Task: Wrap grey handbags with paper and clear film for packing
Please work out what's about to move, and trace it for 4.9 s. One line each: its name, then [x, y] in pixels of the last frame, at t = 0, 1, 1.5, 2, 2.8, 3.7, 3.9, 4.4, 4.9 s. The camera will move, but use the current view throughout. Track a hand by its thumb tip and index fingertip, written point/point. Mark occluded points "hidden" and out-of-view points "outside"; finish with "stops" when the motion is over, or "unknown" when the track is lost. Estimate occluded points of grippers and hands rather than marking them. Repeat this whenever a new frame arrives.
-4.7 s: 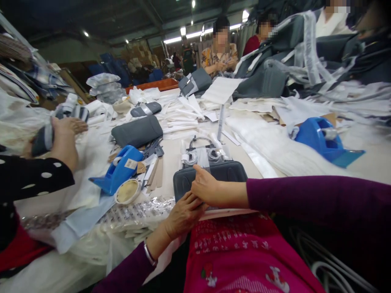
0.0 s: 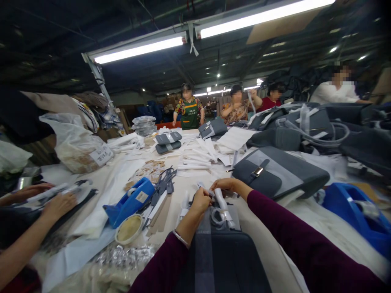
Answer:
small brown hang tag: hidden hidden [208, 193] [209, 195] [210, 197] [217, 185] [214, 182] hidden hidden
left hand: [210, 201]/[209, 195] [215, 200]/[211, 195] [204, 202]/[198, 195] [201, 198]/[194, 193] [203, 195]/[197, 193] [203, 189]/[210, 184] [215, 194]/[218, 195] [195, 190]/[200, 188] [217, 212]/[222, 204]
right hand: [214, 194]/[212, 197] [205, 186]/[208, 188] [209, 188]/[210, 188] [210, 190]/[208, 191] [212, 198]/[208, 200] [215, 194]/[212, 195] [214, 189]/[212, 190] [223, 186]/[220, 183] [244, 251]/[241, 236]

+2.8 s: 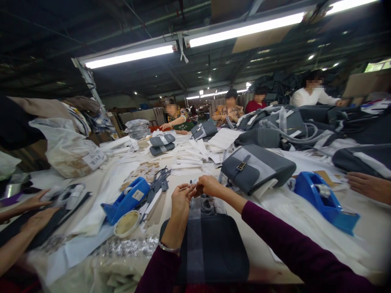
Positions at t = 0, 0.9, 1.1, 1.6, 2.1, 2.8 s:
grey handbag with paper band: [206, 246] [206, 246] [206, 246] [206, 246] [203, 244] [207, 238]
small brown hang tag: [199, 189] [205, 179] [202, 176] hidden hidden hidden
left hand: [193, 187]/[188, 186] [194, 183]/[199, 178] [204, 187]/[207, 187] [186, 184]/[191, 183] [204, 200]/[209, 193] [227, 208]/[237, 210]
right hand: [202, 191]/[198, 192] [204, 186]/[201, 187] [202, 182]/[201, 183] [211, 179]/[209, 177] [226, 228]/[225, 219] [247, 249]/[244, 231]

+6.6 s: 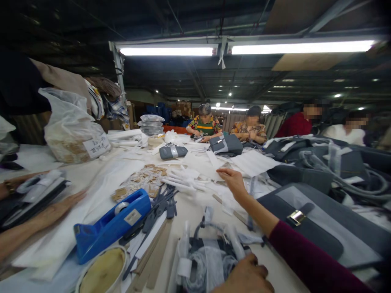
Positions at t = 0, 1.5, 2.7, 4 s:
right hand: [220, 173]/[217, 170] outside/[291, 290] outside outside

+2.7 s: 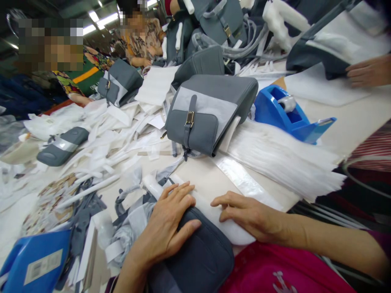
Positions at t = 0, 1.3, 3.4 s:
grey handbag with paper band: [186, 256] [186, 256] outside
white foam padding strip: [217, 218] [205, 210] hidden
left hand: [200, 221]/[197, 209] [201, 224]/[200, 219] unknown
right hand: [237, 221]/[222, 227] [220, 222]/[215, 222] outside

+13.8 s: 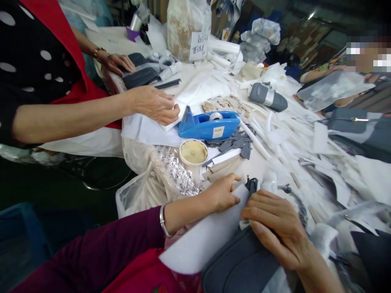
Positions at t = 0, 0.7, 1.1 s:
grey handbag with paper band: [250, 265] [266, 275] [277, 281]
white foam padding strip: [205, 236] [212, 223] [236, 203]
left hand: [241, 204]/[244, 182] [208, 229]/[224, 230] [236, 218]/[239, 208]
right hand: [253, 223]/[244, 227] [245, 210]/[243, 219] [254, 215]/[241, 199]

